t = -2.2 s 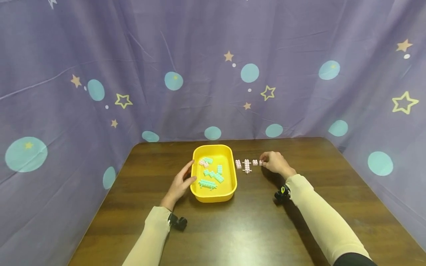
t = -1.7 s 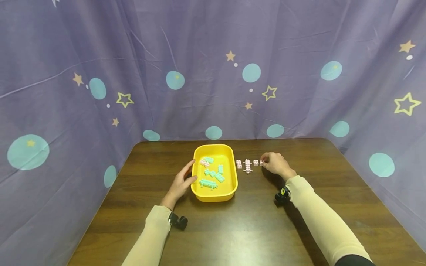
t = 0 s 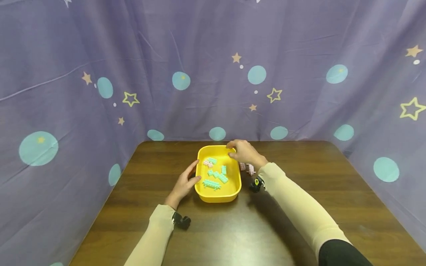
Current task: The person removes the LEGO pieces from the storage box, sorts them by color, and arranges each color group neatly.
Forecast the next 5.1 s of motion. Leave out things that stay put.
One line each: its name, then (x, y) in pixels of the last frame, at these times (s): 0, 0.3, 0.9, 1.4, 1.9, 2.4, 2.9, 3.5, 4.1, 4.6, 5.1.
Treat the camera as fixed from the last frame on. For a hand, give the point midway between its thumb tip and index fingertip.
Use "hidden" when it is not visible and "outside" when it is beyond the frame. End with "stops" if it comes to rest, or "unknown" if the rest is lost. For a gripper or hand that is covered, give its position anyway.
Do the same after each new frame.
small pink square brick: (210, 165) (210, 165) (210, 165) (210, 165) (210, 165) (212, 165) (214, 161) (231, 156) (251, 162) (261, 170) (261, 171)
right hand: (222, 151) (213, 158) (204, 164) (203, 166) (204, 168) (206, 169) (208, 163) (224, 157) (246, 162) (255, 169) (255, 171)

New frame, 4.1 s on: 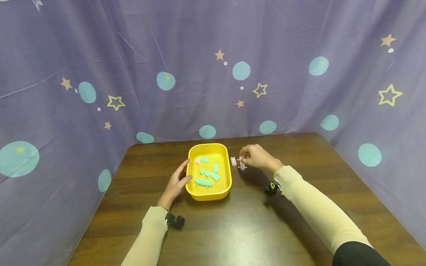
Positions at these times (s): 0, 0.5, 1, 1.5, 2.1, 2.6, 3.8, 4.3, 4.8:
small pink square brick: (241, 158) (251, 164) stops
right hand: (236, 158) (245, 165) (246, 167) (245, 166) (231, 150) (205, 145) (189, 161) (189, 163) (190, 158)

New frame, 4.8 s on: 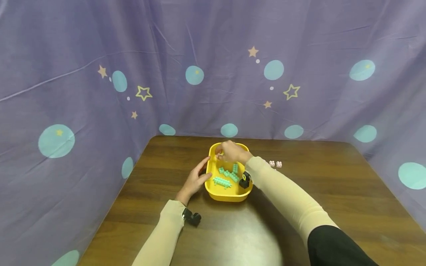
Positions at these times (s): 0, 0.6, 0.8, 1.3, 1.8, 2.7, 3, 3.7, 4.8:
small pink square brick: (217, 156) (236, 148) (245, 146) (266, 154) (282, 165) (283, 170) stops
right hand: (211, 156) (228, 147) (238, 147) (259, 152) (274, 165) (275, 170) (277, 167) (249, 154) (212, 176)

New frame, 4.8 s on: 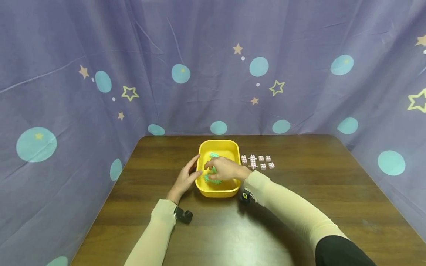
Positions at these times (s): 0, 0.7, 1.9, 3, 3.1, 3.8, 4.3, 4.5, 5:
long green brick with axles: (212, 180) (212, 178) (218, 168) (250, 166) (252, 167) (254, 177) (254, 179) stops
right hand: (202, 174) (204, 178) (213, 166) (244, 165) (246, 166) (247, 177) (247, 179) (247, 180) (246, 173)

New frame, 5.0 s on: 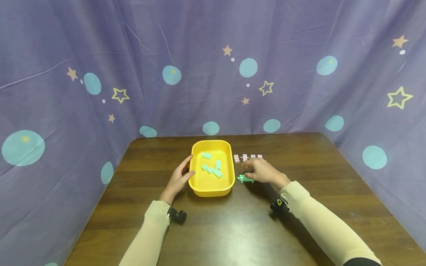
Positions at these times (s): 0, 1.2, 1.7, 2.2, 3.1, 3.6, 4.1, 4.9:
green rectangular brick: (218, 173) (218, 173) (216, 172) (216, 173) (216, 167) (219, 160) (233, 156) (256, 163)
right hand: (237, 171) (210, 170) (212, 173) (211, 173) (209, 169) (213, 161) (226, 157) (249, 164)

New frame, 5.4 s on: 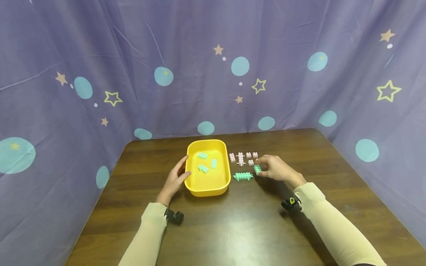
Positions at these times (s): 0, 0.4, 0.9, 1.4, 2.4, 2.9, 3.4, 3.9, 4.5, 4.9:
right hand: (251, 169) (253, 174) (254, 177) (254, 177) (243, 160) (226, 155) (217, 157) (208, 158) (202, 163) (205, 165)

